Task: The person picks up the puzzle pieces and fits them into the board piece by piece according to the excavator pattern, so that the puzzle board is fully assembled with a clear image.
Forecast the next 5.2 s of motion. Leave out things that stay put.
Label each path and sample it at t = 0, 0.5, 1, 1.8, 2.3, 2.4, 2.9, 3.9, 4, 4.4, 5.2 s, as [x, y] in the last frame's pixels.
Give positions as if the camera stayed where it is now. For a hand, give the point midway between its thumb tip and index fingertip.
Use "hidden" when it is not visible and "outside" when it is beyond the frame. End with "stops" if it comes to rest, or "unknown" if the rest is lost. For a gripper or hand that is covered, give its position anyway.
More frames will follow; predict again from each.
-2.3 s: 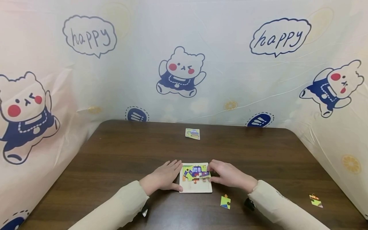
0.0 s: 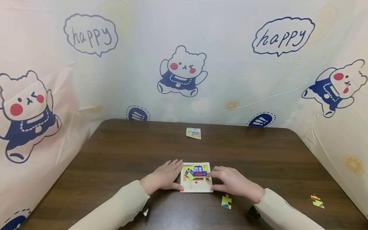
green puzzle piece with blue corner: [227, 202] [226, 201] [226, 202] [218, 191] [195, 185] [193, 185] [188, 185] stops
right hand: [203, 185] [218, 202] [225, 206] [215, 195] [193, 187] [192, 186] [185, 187] [184, 186] [184, 186] [183, 187] [217, 178]

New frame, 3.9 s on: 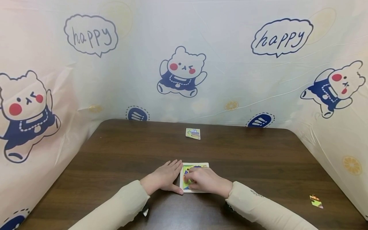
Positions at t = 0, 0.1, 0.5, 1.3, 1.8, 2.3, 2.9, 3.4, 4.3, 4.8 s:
lime green puzzle piece with two tabs: hidden hidden hidden hidden [269, 207] [268, 206] [267, 205] [249, 190] [203, 183] [197, 187]
right hand: [183, 186] [183, 186] [183, 187] [217, 179] [248, 190] [266, 207] [267, 206] [248, 192] [203, 183] [196, 187]

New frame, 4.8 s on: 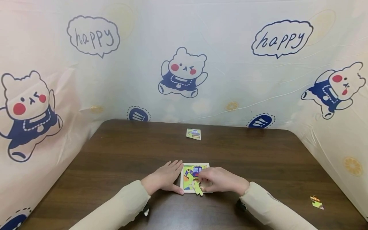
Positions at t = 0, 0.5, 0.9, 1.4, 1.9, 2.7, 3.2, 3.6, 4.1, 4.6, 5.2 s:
right hand: [197, 187] [194, 194] [197, 193] [198, 192] [196, 192] [191, 187] [189, 188] [189, 189] [194, 183] [233, 177] [288, 185]

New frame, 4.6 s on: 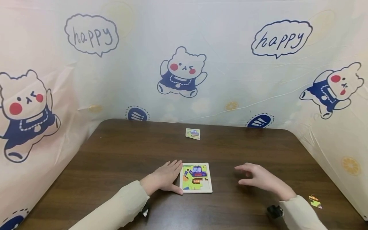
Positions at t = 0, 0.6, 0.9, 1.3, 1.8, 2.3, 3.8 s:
green puzzle piece with orange track: [315, 201] [315, 201] [315, 201] [316, 203] [309, 194] [274, 173] [205, 184]
right hand: [232, 177] [287, 185] [303, 196] [311, 205] [304, 196] [269, 175] [200, 187]

